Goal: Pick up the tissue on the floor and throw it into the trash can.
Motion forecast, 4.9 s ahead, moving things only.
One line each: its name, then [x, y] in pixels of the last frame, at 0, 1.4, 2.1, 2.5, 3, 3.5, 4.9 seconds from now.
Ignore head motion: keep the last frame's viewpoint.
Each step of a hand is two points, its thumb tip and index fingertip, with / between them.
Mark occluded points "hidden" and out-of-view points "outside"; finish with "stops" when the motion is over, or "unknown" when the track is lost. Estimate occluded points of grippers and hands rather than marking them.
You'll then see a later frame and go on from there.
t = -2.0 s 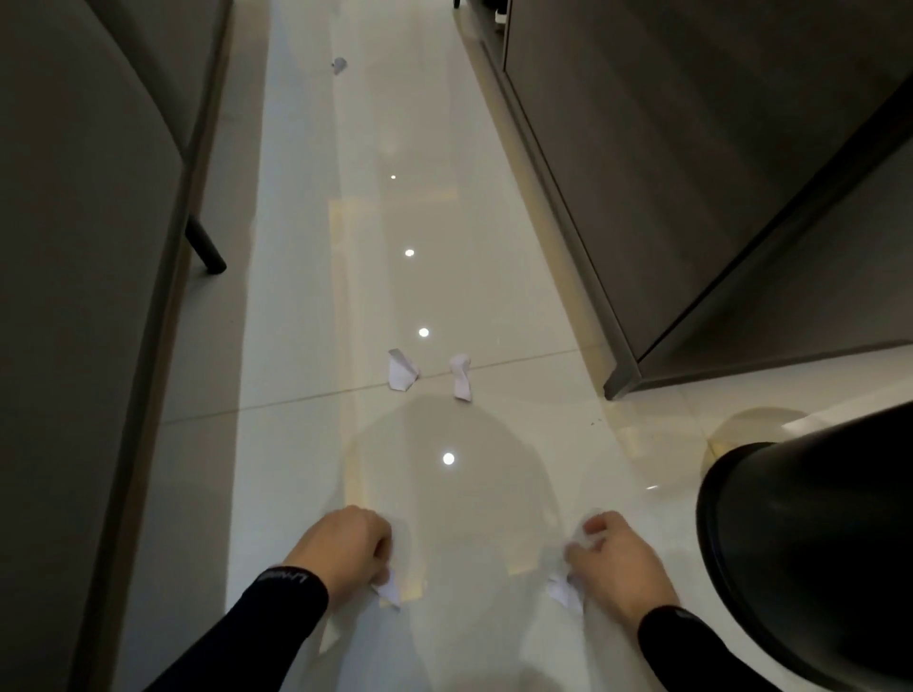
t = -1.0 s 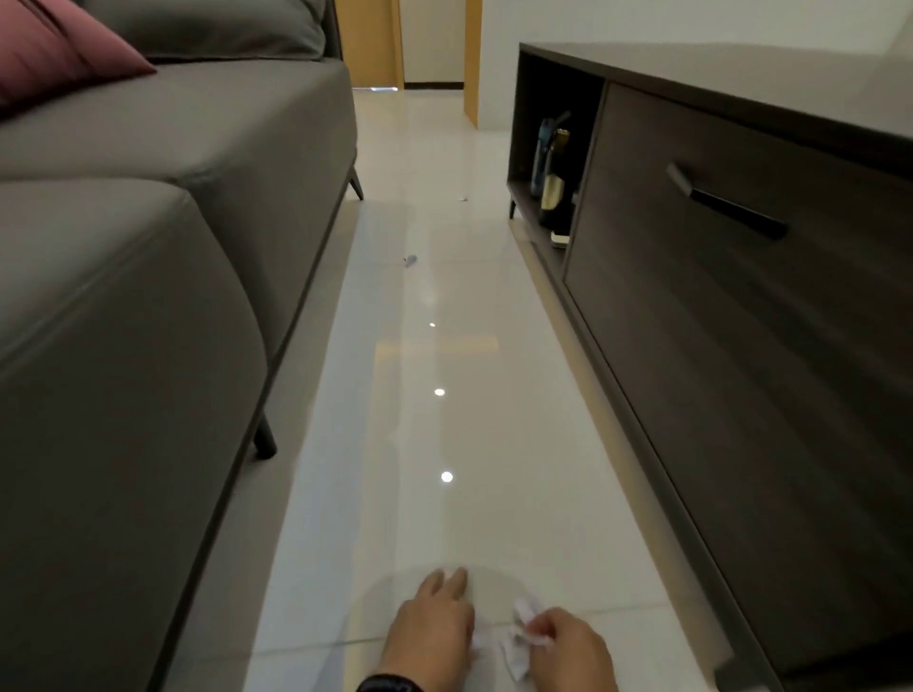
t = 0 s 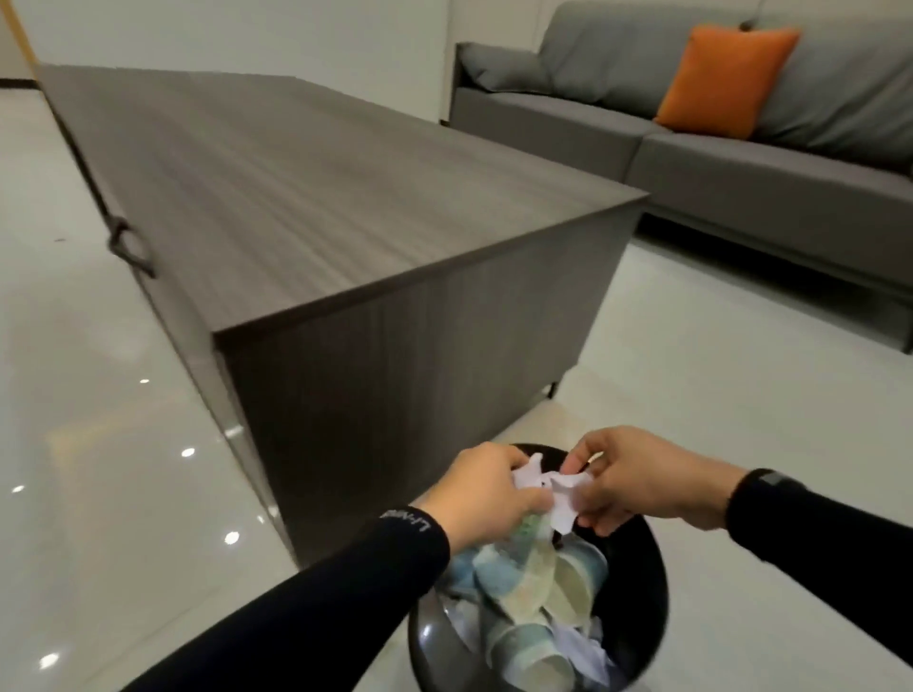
black trash can: [539, 599] outside outside outside [6, 190] [44, 217] [33, 232]

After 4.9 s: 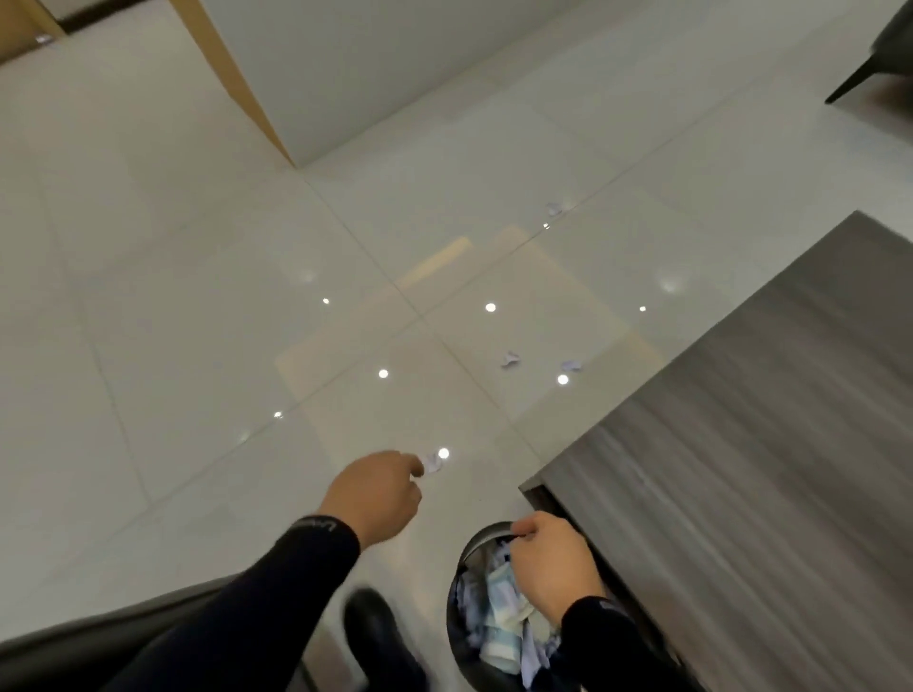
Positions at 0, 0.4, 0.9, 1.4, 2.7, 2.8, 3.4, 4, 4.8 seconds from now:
crumpled white tissue: [432, 462] [432, 462] [432, 462] [432, 462] [456, 442] [481, 426] [573, 348] [542, 239] [528, 298]
crumpled white tissue: [509, 361] [509, 361] [509, 361] [509, 361] [504, 362] [513, 360] [528, 258] [540, 227] [544, 288]
crumpled white tissue: [571, 367] [571, 367] [571, 367] [571, 367] [571, 367] [571, 367] [576, 358] [542, 242] [531, 304]
crumpled white tissue: [555, 213] [555, 213] [555, 213] [555, 213] [555, 213] [555, 213] [555, 213] [540, 228] [545, 290]
left hand: [410, 476]/[421, 459] [411, 319]/[426, 320] [522, 218]/[540, 229] [550, 189]/[563, 206] [507, 359]/[513, 371] [516, 352]/[519, 363] [528, 252]/[527, 254] [540, 224]/[532, 223] [544, 284]/[542, 282]
right hand: [523, 537]/[504, 524] [520, 375]/[517, 366] [560, 328]/[560, 322] [528, 300]/[538, 300] [457, 441]/[451, 433] [484, 423]/[481, 421] [568, 344]/[564, 349] [543, 239]/[542, 243] [530, 302]/[526, 302]

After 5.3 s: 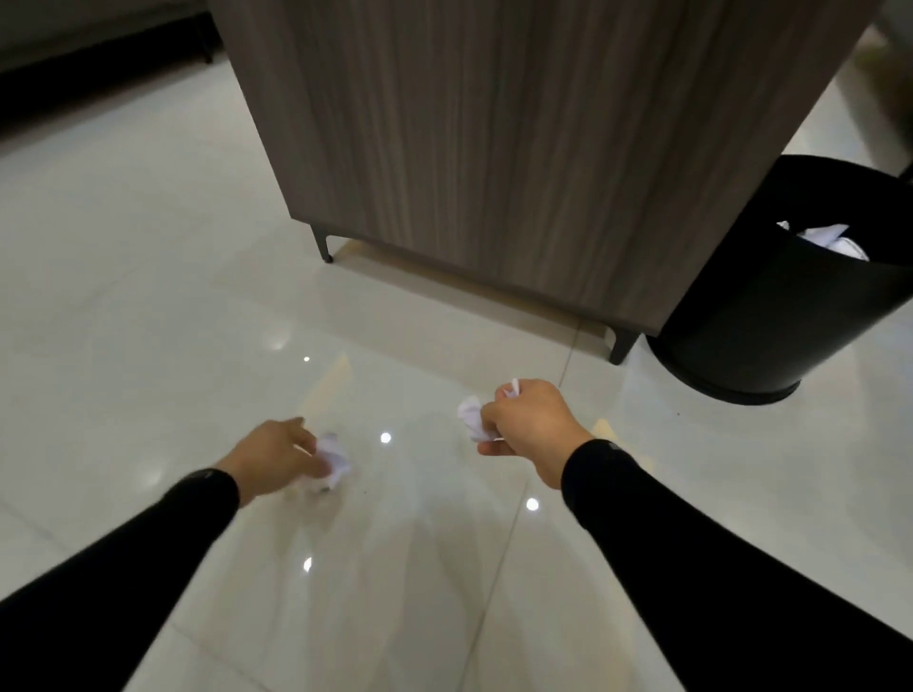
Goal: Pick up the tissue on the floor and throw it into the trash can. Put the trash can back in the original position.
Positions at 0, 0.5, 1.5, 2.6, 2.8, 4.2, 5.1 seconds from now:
black trash can: [785, 285] [785, 285] [785, 285] outside outside outside outside
crumpled white tissue: [478, 417] [510, 433] outside hidden hidden hidden hidden
crumpled white tissue: [330, 461] [352, 511] outside hidden hidden hidden hidden
crumpled white tissue: [474, 418] [507, 433] outside hidden hidden hidden hidden
crumpled white tissue: [330, 461] [351, 511] outside hidden hidden hidden hidden
left hand: [327, 472]/[318, 463] [349, 502]/[351, 513] [911, 176]/[883, 193] outside unknown
right hand: [483, 412]/[490, 403] [521, 440]/[531, 426] outside outside unknown

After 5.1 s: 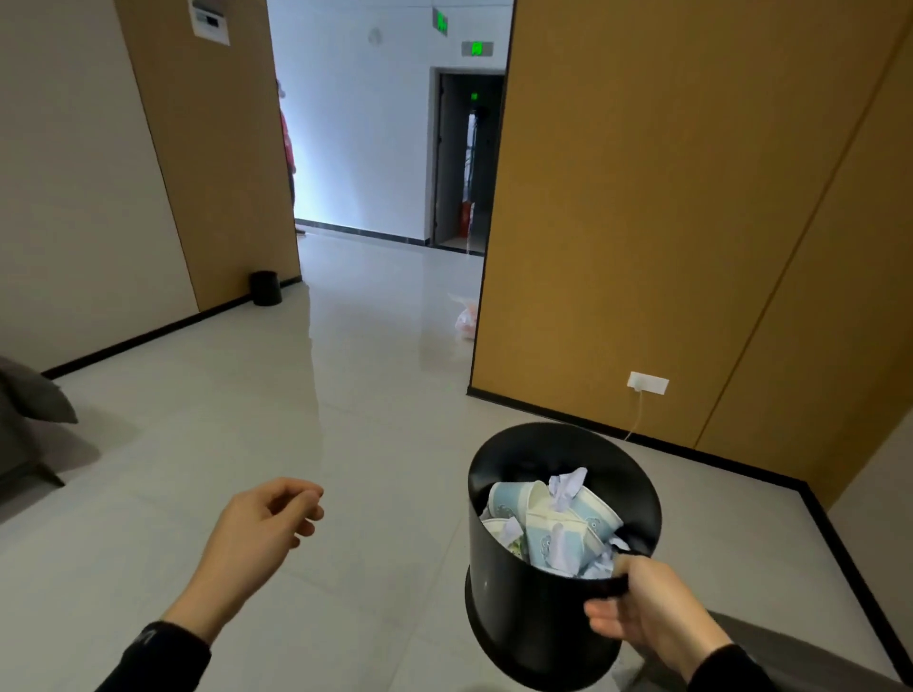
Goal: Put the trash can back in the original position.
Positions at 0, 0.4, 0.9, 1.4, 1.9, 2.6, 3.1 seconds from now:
black trash can: [559, 549] [486, 374] [459, 288] [433, 260] [436, 257] [455, 302] [456, 344]
left hand: [312, 497]/[325, 499] [346, 340]/[354, 339] [382, 263]/[387, 262] [376, 234]/[380, 234] [399, 220]/[402, 220] [427, 267]/[429, 266] [435, 303]/[438, 303]
right hand: [610, 578]/[594, 577] [512, 385]/[497, 393] [473, 295]/[470, 296] [442, 265]/[441, 265] [440, 263]/[439, 261] [453, 303]/[453, 305] [454, 343]/[454, 346]

